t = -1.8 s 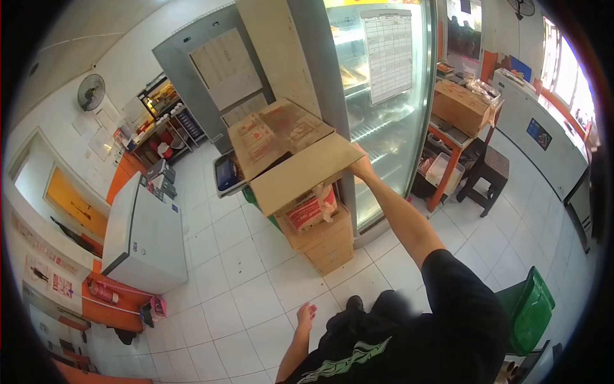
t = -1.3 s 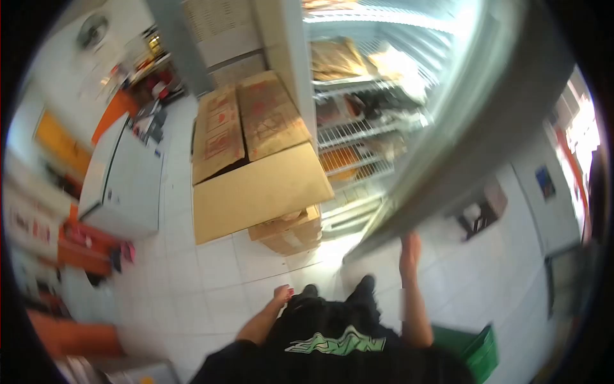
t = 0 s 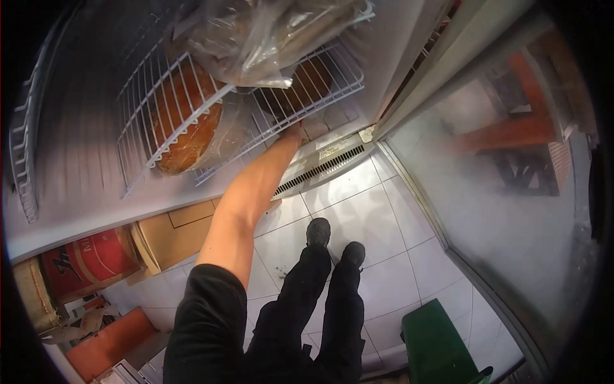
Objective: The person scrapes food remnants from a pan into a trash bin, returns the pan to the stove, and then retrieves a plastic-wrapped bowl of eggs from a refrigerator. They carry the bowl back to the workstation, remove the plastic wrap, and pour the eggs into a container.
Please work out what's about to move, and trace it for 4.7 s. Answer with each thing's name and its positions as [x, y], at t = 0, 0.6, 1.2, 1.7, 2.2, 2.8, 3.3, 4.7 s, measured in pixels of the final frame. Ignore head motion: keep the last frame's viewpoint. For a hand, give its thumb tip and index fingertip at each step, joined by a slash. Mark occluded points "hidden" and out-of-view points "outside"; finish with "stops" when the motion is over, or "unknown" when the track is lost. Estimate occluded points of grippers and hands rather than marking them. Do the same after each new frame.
metal bowl of eggs: [299, 86] [299, 153] [290, 194] outside outside outside outside outside
clear plastic wrap: hidden [300, 155] [294, 195] outside outside outside outside outside
left hand: [296, 115]/[300, 118] [292, 185]/[296, 189] [276, 232]/[286, 233] outside/[254, 367] outside outside outside outside
right hand: [504, 327]/[505, 315] [365, 235]/[378, 222] [327, 217]/[332, 193] outside/[341, 378] unknown

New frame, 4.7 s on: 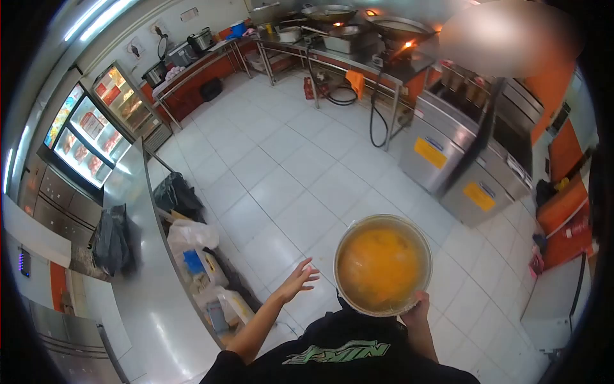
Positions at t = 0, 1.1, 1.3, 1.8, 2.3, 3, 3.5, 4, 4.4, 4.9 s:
metal bowl of eggs: [383, 265] [260, 68] [253, 57] [254, 44] [267, 38] [267, 30] stops
clear plastic wrap: [383, 265] [260, 68] [253, 57] [254, 44] [267, 38] [269, 29] stops
left hand: [310, 269]/[311, 260] [238, 91]/[238, 93] [230, 84]/[230, 87] [235, 43]/[242, 48] [255, 38]/[258, 41] [266, 33]/[271, 27] stops
right hand: [418, 293]/[404, 281] [273, 63]/[271, 68] [265, 53]/[263, 57] [260, 43]/[260, 45] [268, 41]/[271, 43] [271, 31]/[276, 29] [284, 37]/[288, 36] [278, 25]/[281, 21] [290, 25]/[294, 24] [270, 29]/[274, 26]

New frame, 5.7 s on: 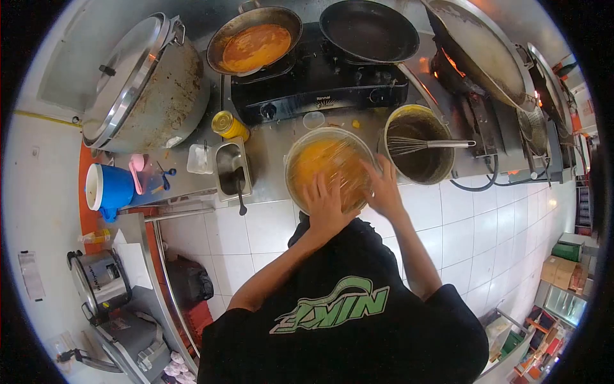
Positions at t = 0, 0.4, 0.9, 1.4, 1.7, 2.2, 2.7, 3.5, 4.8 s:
metal bowl of eggs: [330, 172] [327, 173] [323, 174] [322, 168] [320, 164] [324, 164] [325, 168] [325, 168] [307, 177]
clear plastic wrap: [332, 168] [326, 168] [319, 165] [317, 155] [313, 153] [317, 159] [320, 168] [317, 166] [301, 176]
left hand: [357, 208]/[338, 174] [349, 207]/[331, 177] [319, 202]/[279, 175] [298, 189]/[275, 169] [304, 190]/[283, 172] [293, 142]/[284, 139] [361, 154]/[353, 118] [351, 147]/[347, 128] [278, 175]/[272, 170]
right hand: [369, 188]/[367, 162] [363, 180]/[343, 158] [367, 171]/[355, 138] [366, 158]/[359, 137] [366, 150]/[356, 131] [353, 201]/[360, 200] [371, 178]/[375, 178] [362, 152]/[364, 154] [329, 206]/[326, 212]

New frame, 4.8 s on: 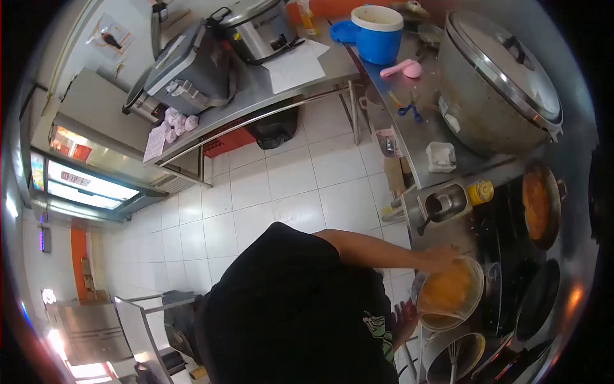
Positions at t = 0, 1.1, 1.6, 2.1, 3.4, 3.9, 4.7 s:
metal bowl of eggs: [448, 292] [450, 311] [449, 310] [446, 311] [445, 312] [444, 311] [469, 355]
clear plastic wrap: [449, 286] [452, 304] [452, 303] [447, 302] [444, 303] [443, 302] [470, 349]
left hand: [450, 266]/[451, 256] [483, 309]/[474, 316] [478, 314]/[471, 315] [473, 308]/[472, 297] [475, 298]/[476, 300] [481, 288]/[476, 288] [508, 339]/[503, 341]
right hand: [422, 312]/[411, 305] [413, 307]/[440, 330] [418, 310]/[437, 333] [412, 321]/[421, 331] [410, 321]/[416, 335] [410, 322]/[413, 336] [431, 364]/[429, 374]

